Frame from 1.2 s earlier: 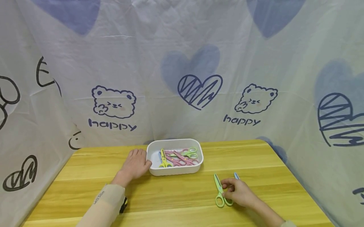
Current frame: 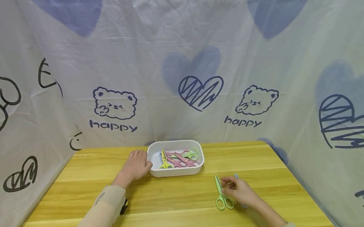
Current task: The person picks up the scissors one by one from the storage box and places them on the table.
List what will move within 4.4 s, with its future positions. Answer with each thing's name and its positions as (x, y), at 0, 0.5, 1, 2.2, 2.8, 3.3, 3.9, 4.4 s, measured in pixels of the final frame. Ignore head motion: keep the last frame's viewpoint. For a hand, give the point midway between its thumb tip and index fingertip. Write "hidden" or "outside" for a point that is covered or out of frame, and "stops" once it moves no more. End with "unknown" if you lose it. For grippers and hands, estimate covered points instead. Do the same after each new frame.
right hand: (218, 181) (211, 167) (199, 155) (171, 150) (165, 157) (166, 162) stops

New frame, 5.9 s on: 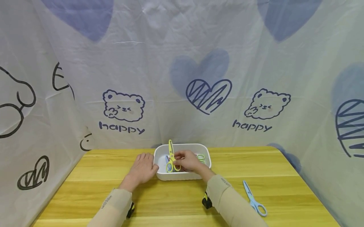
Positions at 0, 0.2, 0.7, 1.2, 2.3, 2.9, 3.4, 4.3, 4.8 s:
yellow craft scissors: (172, 158) (173, 155) (177, 152) (183, 152) (191, 166) (196, 177) (201, 185) (204, 197) (204, 198)
right hand: (172, 158) (173, 155) (176, 152) (182, 152) (191, 165) (196, 174) (200, 183) (204, 193) (204, 194)

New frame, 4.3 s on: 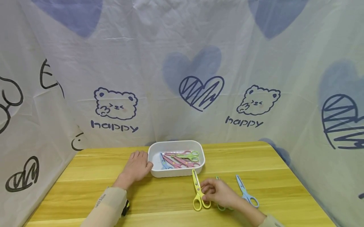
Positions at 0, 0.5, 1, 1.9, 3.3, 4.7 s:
right hand: (199, 188) (199, 189) (200, 191) (200, 191) (200, 193) (192, 159)

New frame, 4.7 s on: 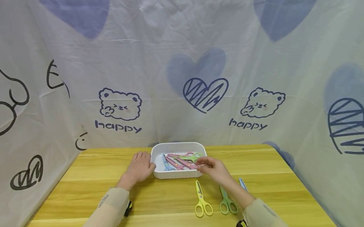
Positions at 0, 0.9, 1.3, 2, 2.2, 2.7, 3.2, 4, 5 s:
right hand: (195, 161) (179, 155) (174, 156) (168, 162) (168, 163) (170, 164) (170, 165) (171, 165) (168, 163)

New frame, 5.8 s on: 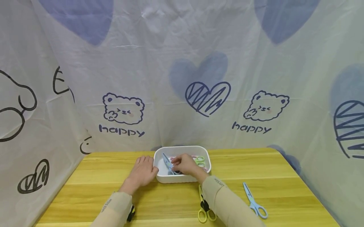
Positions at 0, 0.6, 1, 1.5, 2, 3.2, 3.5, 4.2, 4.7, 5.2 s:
light blue craft scissors: (169, 165) (172, 157) (172, 155) (175, 156) (176, 163) (178, 184) (178, 188) (179, 199) (178, 203) (180, 205)
right hand: (171, 164) (172, 155) (174, 154) (176, 155) (178, 161) (179, 181) (179, 186) (178, 193) (178, 198) (179, 199)

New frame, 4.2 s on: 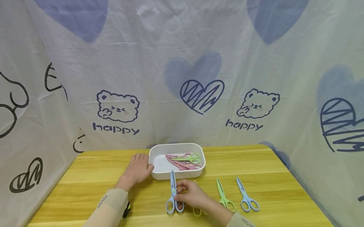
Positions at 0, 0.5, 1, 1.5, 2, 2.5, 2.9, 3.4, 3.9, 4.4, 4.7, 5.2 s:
light blue craft scissors: (174, 195) (173, 199) (175, 201) stops
right hand: (173, 189) (173, 194) (175, 195) (175, 196) (175, 195) (175, 193) (176, 193) (188, 173) (202, 157) (203, 154) (200, 154) (199, 156)

